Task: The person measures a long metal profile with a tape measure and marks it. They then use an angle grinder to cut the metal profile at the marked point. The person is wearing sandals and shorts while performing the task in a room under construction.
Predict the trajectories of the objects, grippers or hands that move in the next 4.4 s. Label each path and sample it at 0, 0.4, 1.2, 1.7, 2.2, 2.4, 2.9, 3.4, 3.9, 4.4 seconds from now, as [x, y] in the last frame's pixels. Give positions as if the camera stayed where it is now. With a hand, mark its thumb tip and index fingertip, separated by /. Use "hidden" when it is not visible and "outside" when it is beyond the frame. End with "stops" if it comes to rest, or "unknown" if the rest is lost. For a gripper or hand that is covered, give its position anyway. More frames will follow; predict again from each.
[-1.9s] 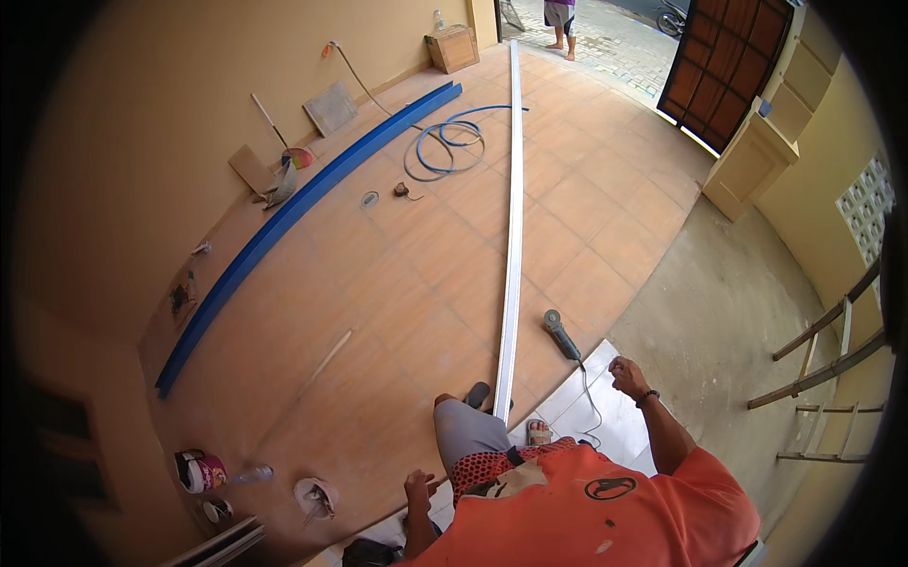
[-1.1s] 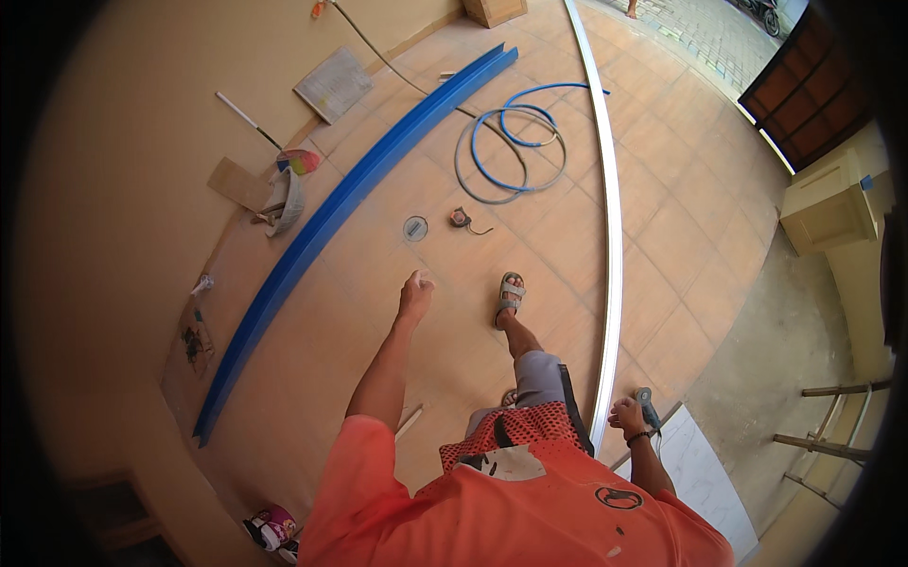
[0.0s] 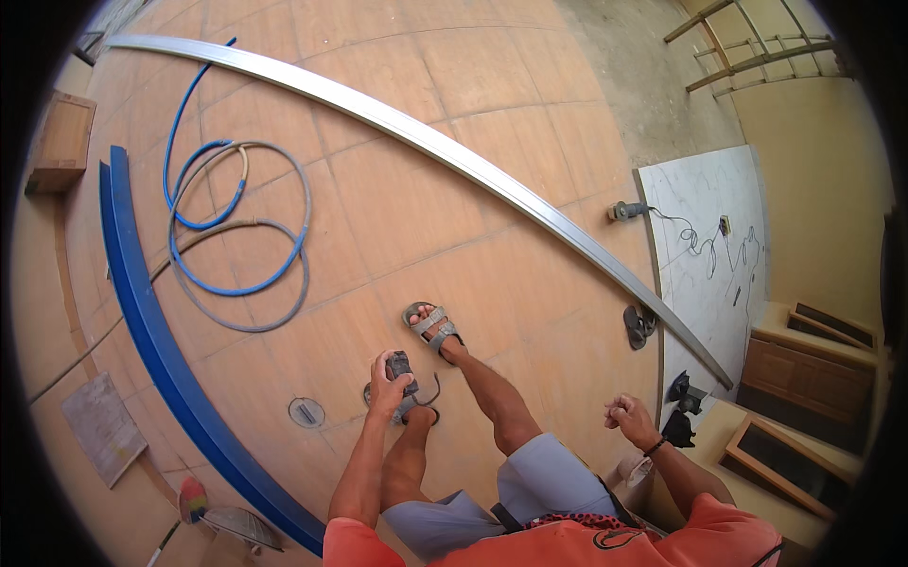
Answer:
orange and black tape measure: [399, 370] [709, 455] [790, 366] [796, 356] [785, 387] [778, 385] [757, 376] [742, 379] stops
left hand: [408, 381]/[390, 354] [672, 476]/[694, 430] [775, 353]/[769, 359] [799, 307]/[799, 305] [792, 318]/[786, 314] [773, 323]/[771, 314] [765, 284]/[761, 280] [777, 287]/[772, 281] [777, 297]/[773, 292] [778, 294]/[773, 289]
right hand: [614, 413]/[608, 411] [681, 462]/[680, 430] [786, 363]/[782, 354] [792, 350]/[782, 340] [779, 378]/[779, 374] [772, 379]/[769, 376] [751, 374]/[750, 372] [738, 376]/[737, 374] stops

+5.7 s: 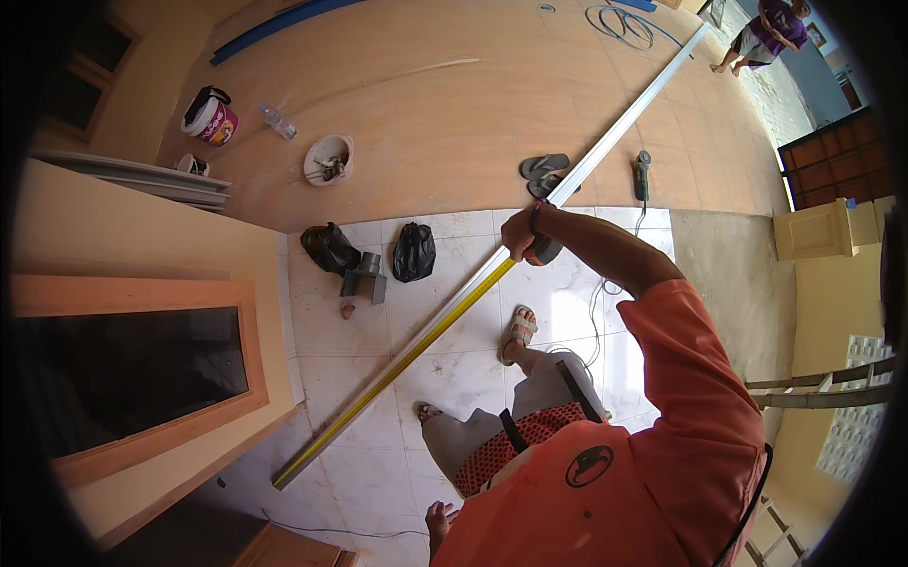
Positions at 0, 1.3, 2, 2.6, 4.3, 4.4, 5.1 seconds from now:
orange and black tape measure: [541, 248] [599, 162] [585, 179] [584, 181] [606, 155] stops
left hand: [432, 503]/[430, 501] [511, 239]/[501, 238] [520, 232]/[514, 228] [518, 237]/[513, 234] [514, 241]/[510, 239] [514, 241]/[510, 239] [552, 184]/[548, 178]
right hand: [521, 259]/[525, 251] [585, 165]/[585, 166] [574, 179]/[574, 178] [572, 180]/[572, 176] [595, 153]/[597, 150] stops

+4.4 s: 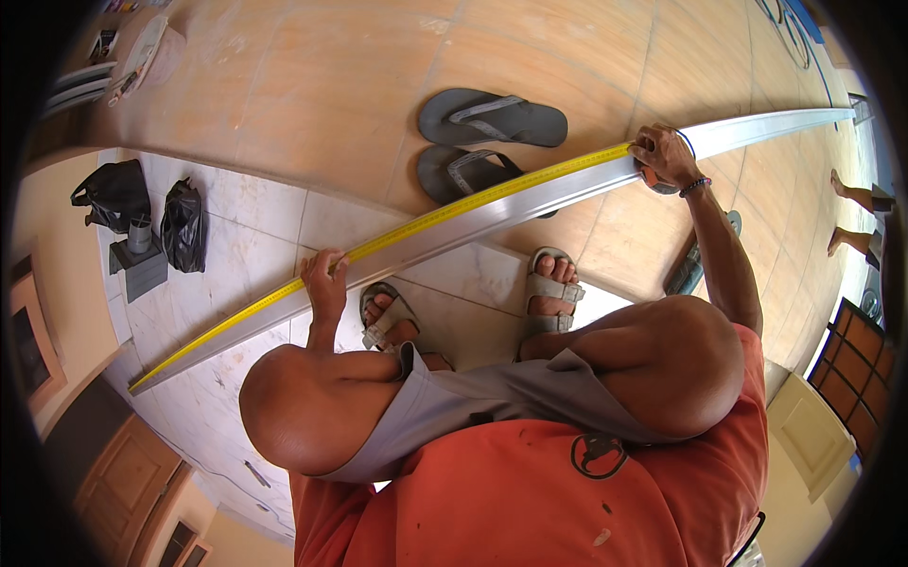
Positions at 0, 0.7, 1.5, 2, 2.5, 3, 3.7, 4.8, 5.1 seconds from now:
orange and black tape measure: [658, 172] [656, 173] [682, 167] [694, 162] [688, 148] [700, 153] [704, 147] [708, 134] [708, 136]
left hand: [345, 261]/[340, 255] [458, 186]/[460, 160] [544, 171]/[543, 166] stops
right hand: [636, 149]/[645, 146] [636, 149]/[638, 142] [662, 145]/[667, 146] [679, 137]/[683, 138] [679, 138]/[686, 127] [684, 142]/[689, 136] [695, 138]/[700, 134] [696, 138]/[702, 112] [702, 156]/[698, 114]

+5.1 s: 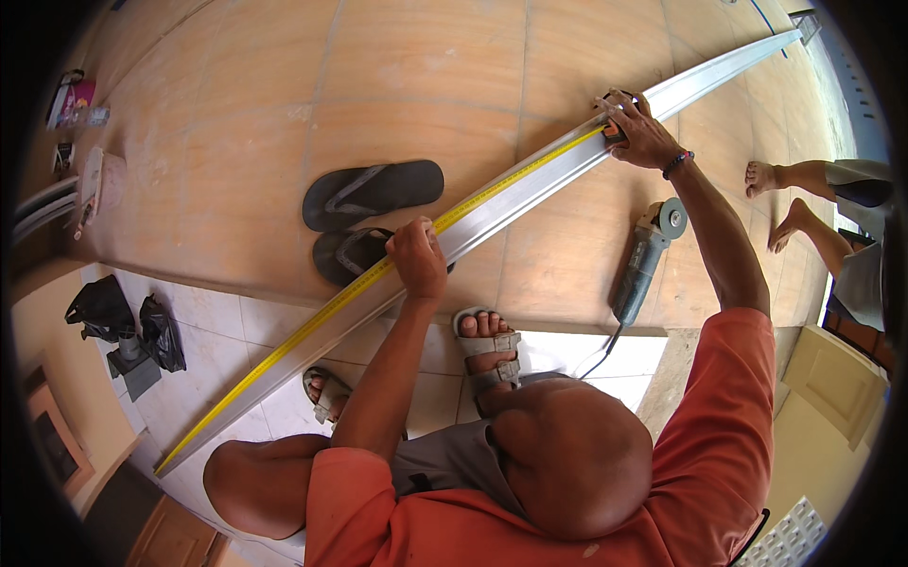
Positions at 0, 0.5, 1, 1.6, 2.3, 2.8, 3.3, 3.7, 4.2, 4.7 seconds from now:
orange and black tape measure: [621, 122] [527, 188] [479, 211] [491, 206] [347, 324] [351, 321] [348, 324] [377, 303] [393, 305] [421, 283]
left hand: [431, 230]/[430, 222] [437, 228]/[436, 222] [389, 287]/[400, 263] [264, 368]/[258, 359] [262, 367]/[256, 364] [264, 366]/[256, 361] [268, 368]/[255, 363] [267, 366]/[255, 362] [266, 365]/[252, 359] [293, 335]/[292, 331]
right hand: [620, 147]/[602, 101] [524, 209]/[498, 178] [476, 236]/[456, 212] [495, 229]/[469, 209] [327, 329]/[333, 315] [325, 316]/[336, 309] [321, 320]/[336, 311] [346, 299]/[363, 293] [363, 292]/[375, 286] [382, 271]/[397, 263]

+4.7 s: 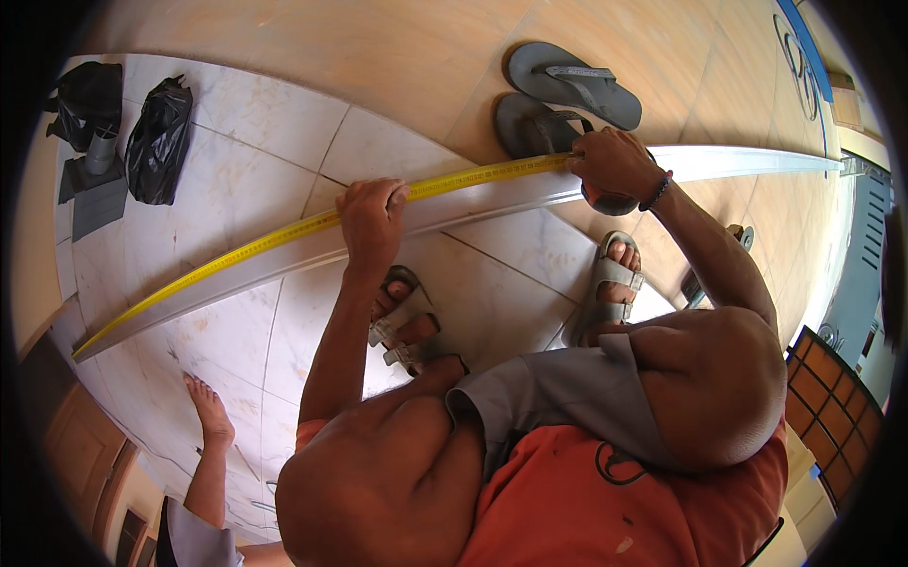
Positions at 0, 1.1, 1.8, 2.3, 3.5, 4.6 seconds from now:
orange and black tape measure: [610, 194] [592, 204] [627, 197] [625, 194] [621, 190] [630, 187]
left hand: [403, 191]/[401, 186] [518, 167]/[512, 153] [536, 168]/[532, 156] [556, 169]/[551, 150] [560, 166]/[552, 151] [562, 164]/[543, 146]
right hand: [574, 164]/[582, 165] [569, 171]/[575, 171] [609, 157]/[613, 159] [604, 154]/[609, 154] [599, 150]/[600, 150] [613, 162]/[612, 159]

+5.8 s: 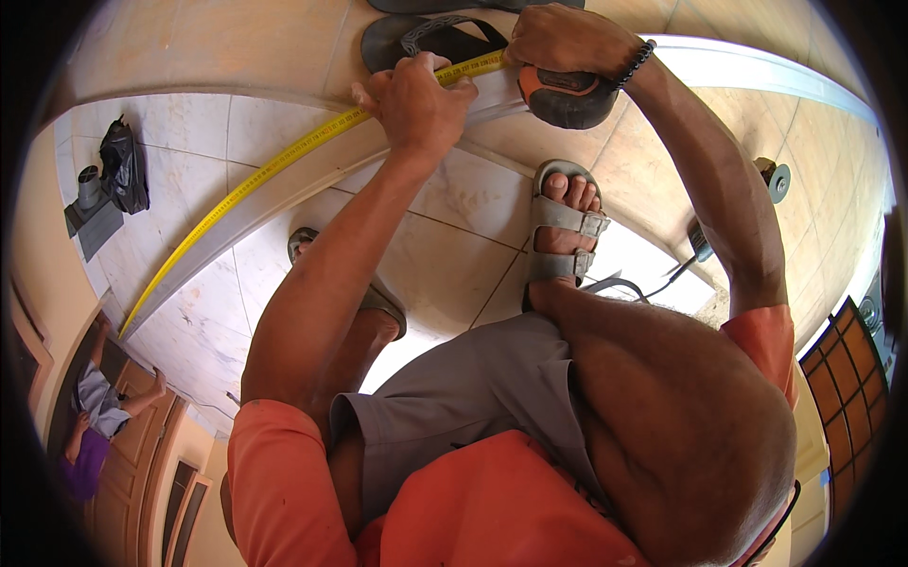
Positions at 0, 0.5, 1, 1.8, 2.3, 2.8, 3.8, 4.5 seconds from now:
orange and black tape measure: [566, 95] [568, 92] [568, 89] [565, 88] [565, 87] [554, 38] [540, 42] [518, 28]
left hand: [466, 86]/[443, 68] [464, 86]/[445, 67] [465, 85]/[448, 68] [465, 85]/[446, 69] [468, 87]/[446, 73] [458, 83]/[386, 14] [472, 93]/[438, 76] [487, 88]/[448, 67]
right hand: [533, 77]/[539, 81] [527, 67]/[533, 70] [524, 64]/[530, 65] [521, 60]/[526, 59] [521, 57]/[524, 53] [494, 9]/[500, 7] [471, 15]/[486, 17] [454, 11]/[471, 16]

